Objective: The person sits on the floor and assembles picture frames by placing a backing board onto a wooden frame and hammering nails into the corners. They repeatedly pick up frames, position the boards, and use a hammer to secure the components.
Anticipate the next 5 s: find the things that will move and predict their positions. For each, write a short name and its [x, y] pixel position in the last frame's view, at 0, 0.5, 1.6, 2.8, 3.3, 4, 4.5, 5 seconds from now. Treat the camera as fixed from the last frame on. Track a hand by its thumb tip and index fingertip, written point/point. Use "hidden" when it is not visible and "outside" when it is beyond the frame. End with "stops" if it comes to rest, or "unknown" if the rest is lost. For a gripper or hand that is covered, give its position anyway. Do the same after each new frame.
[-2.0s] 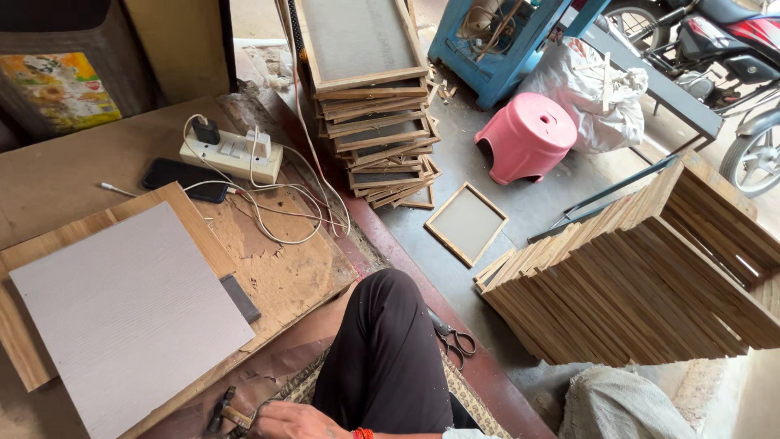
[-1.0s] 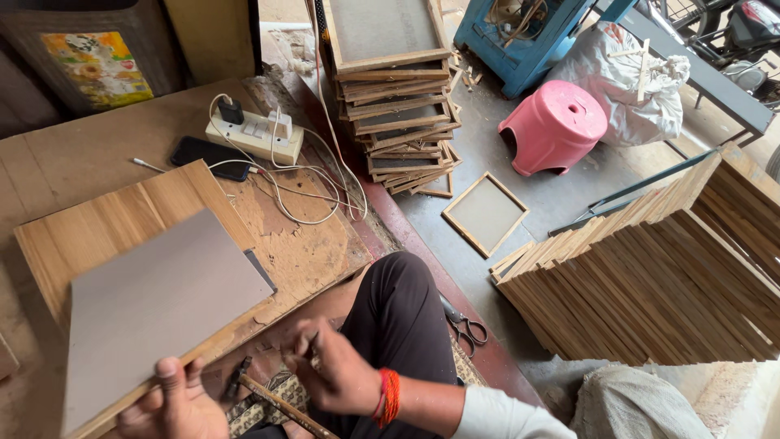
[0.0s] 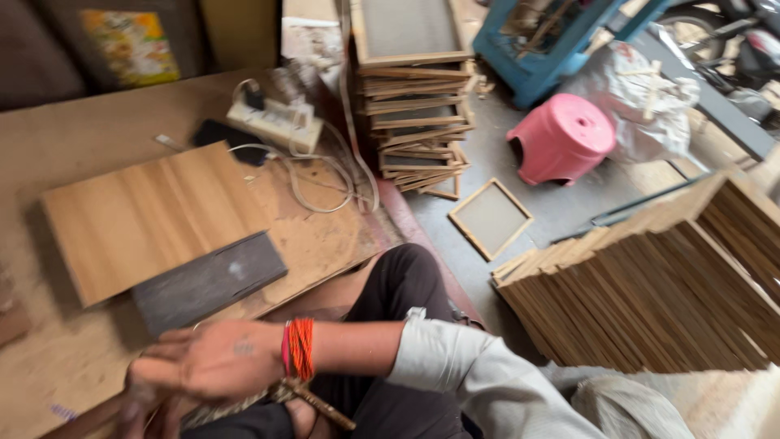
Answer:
wooden frame with grey backing board: [104, 418] [153, 326] [274, 314] [290, 231] [304, 241] [305, 264] [306, 276] [306, 266]
hammer with wooden handle: [311, 400] [311, 400] [311, 400] [311, 400] [311, 400] [432, 410] [447, 384] [424, 361]
left hand: [151, 376]/[146, 379] [185, 307]/[185, 313] [264, 311]/[267, 314] unknown
right hand: [186, 403]/[147, 371] [206, 280]/[195, 270] [308, 307]/[281, 270] [362, 275]/[350, 265] [379, 292]/[360, 280] outside/[447, 404] [493, 428]/[477, 392] [486, 389]/[464, 369]

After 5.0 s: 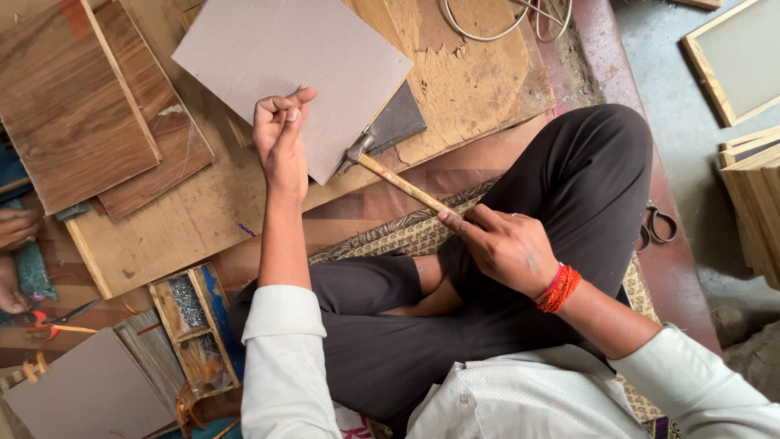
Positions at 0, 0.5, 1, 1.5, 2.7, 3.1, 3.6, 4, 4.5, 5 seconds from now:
wooden frame with grey backing board: [292, 67] [290, 66] [285, 62] [284, 64] [299, 65] [304, 64] [306, 71] [312, 74] [319, 91] [322, 93]
hammer with wooden handle: [414, 193] [422, 182] [427, 177] [431, 171] [439, 153] [449, 146] [444, 153] [447, 152] [476, 149] [458, 162]
left hand: [294, 110]/[288, 107] [308, 107]/[304, 102] [324, 105]/[317, 101] [326, 95]/[320, 97] [381, 118]/[367, 117] [385, 121]/[378, 116] [395, 125]/[371, 99] [399, 125]/[362, 86] [385, 134]/[354, 85] [388, 139]/[351, 92]
right hand: [467, 235]/[438, 210] [482, 219]/[452, 196] [475, 227]/[461, 196] [460, 222]/[451, 188] [486, 212]/[469, 174] [491, 214]/[481, 180] [485, 215]/[474, 183] [488, 216]/[477, 185] [501, 210]/[503, 188] [501, 223]/[482, 191]

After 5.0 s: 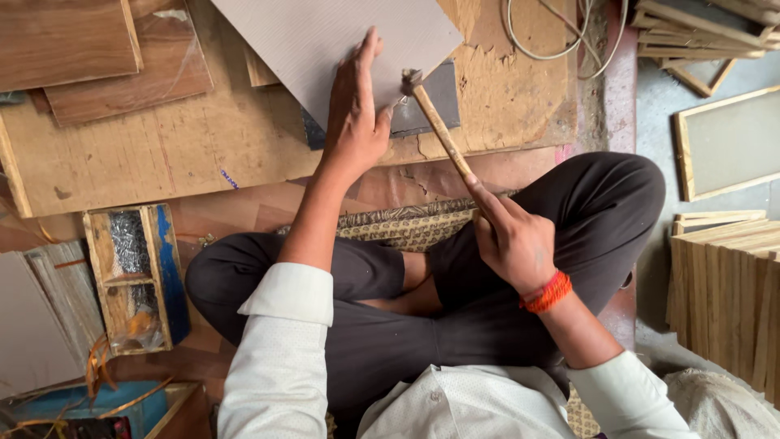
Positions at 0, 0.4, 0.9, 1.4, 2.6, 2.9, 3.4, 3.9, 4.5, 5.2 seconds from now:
wooden frame with grey backing board: [331, 27] [331, 33] [324, 41] [303, 35] [319, 30] [279, 45] [274, 36] [277, 29] [263, 34] [257, 33]
hammer with wooden handle: [451, 146] [454, 149] [447, 237] [432, 222] [432, 222] [432, 222] [432, 222] [475, 134] [442, 107] [423, 113]
left hand: [387, 103]/[367, 34] [387, 110]/[368, 45] [377, 113]/[392, 99] [326, 161]/[309, 140] [125, 241]/[124, 234] [137, 246]/[134, 235] [119, 221]/[113, 223] [363, 56]/[368, 45] [381, 59]/[373, 56] [364, 68]/[359, 21]
right hand: [480, 217]/[473, 179] [476, 226]/[478, 194] [459, 287]/[457, 245] [440, 99]/[443, 59] [452, 42]/[438, 3] [417, 73]/[405, 50] [422, 218]/[420, 164] [489, 216]/[499, 163] [467, 173]/[463, 134] [451, 172]/[452, 144]

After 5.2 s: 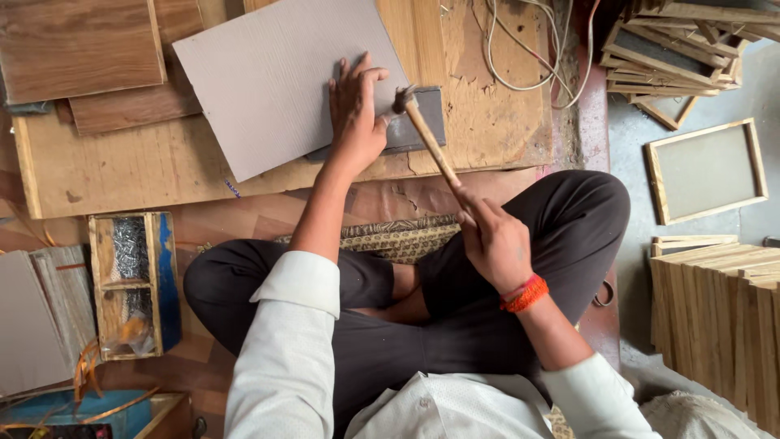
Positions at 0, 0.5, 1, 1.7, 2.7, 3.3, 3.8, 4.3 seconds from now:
wooden frame with grey backing board: [290, 83] [293, 81] [290, 76] [319, 69] stops
hammer with wooden handle: [439, 159] [466, 152] [443, 162] [400, 163] [418, 173] [398, 167] [397, 155] [393, 152]
left hand: [383, 115]/[383, 76] [383, 117]/[377, 59] [284, 147]/[262, 128] [130, 242]/[122, 228] [115, 234]/[109, 237] [339, 116]/[333, 120] [346, 125]/[336, 128] [332, 128]/[326, 92]
right hand: [466, 213]/[467, 188] [470, 214]/[471, 190] [458, 220]/[454, 179] [419, 225]/[428, 186] [424, 227]/[422, 196] [422, 224]/[415, 192] [428, 223]/[422, 197] [431, 219]/[418, 190]

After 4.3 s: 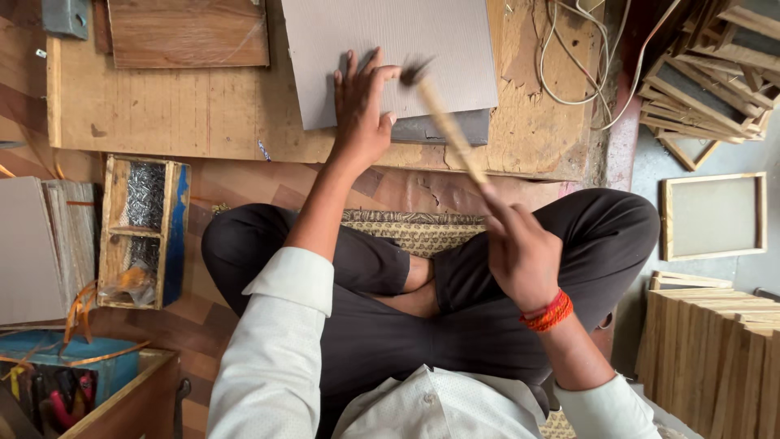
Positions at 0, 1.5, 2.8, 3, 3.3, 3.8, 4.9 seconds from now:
wooden frame with grey backing board: [389, 49] [359, 12] [407, 45] stops
hammer with wooden handle: [461, 146] [567, 170] [436, 253] [436, 223] [439, 216] [452, 210] [480, 163]
left hand: [391, 112]/[396, 73] [272, 45]/[267, 57] [144, 177]/[140, 175] [153, 214]/[150, 197] [150, 208]/[147, 201] [144, 202]/[141, 201] [407, 111]/[405, 111]
right hand: [496, 219]/[492, 188] [536, 221]/[555, 187] [455, 300]/[448, 266] [449, 279]/[449, 243] [455, 270]/[455, 234] [449, 259]/[457, 221] [484, 230]/[488, 198]

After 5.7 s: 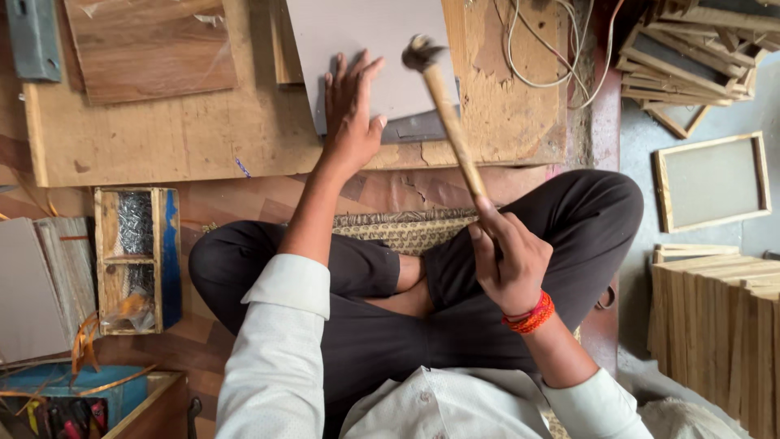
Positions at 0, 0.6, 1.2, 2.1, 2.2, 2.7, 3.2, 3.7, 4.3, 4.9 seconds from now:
wooden frame with grey backing board: [372, 46] [366, 40] [362, 23] [522, 207] [527, 209] outside outside [748, 180] [706, 192] [706, 192]
hammer with wooden handle: [458, 140] [444, 166] [415, 258] [402, 276] stops
empty wooden frame: hidden hidden hidden hidden hidden hidden hidden hidden outside [581, 202]
left hand: [380, 115]/[379, 58] [379, 116]/[370, 54] [360, 110]/[303, 64] [395, 193]/[408, 186] [407, 209]/[419, 206] [379, 202]/[379, 187] [390, 210]/[393, 193] [392, 214]/[395, 195] [385, 217]/[389, 200] [370, 179]/[385, 151]
right hand: [475, 221]/[477, 194] [461, 237]/[459, 197] [427, 287]/[419, 256] [652, 250]/[607, 223] [618, 256]/[602, 234] outside outside [703, 172]/[676, 169] outside [494, 324]/[486, 308]

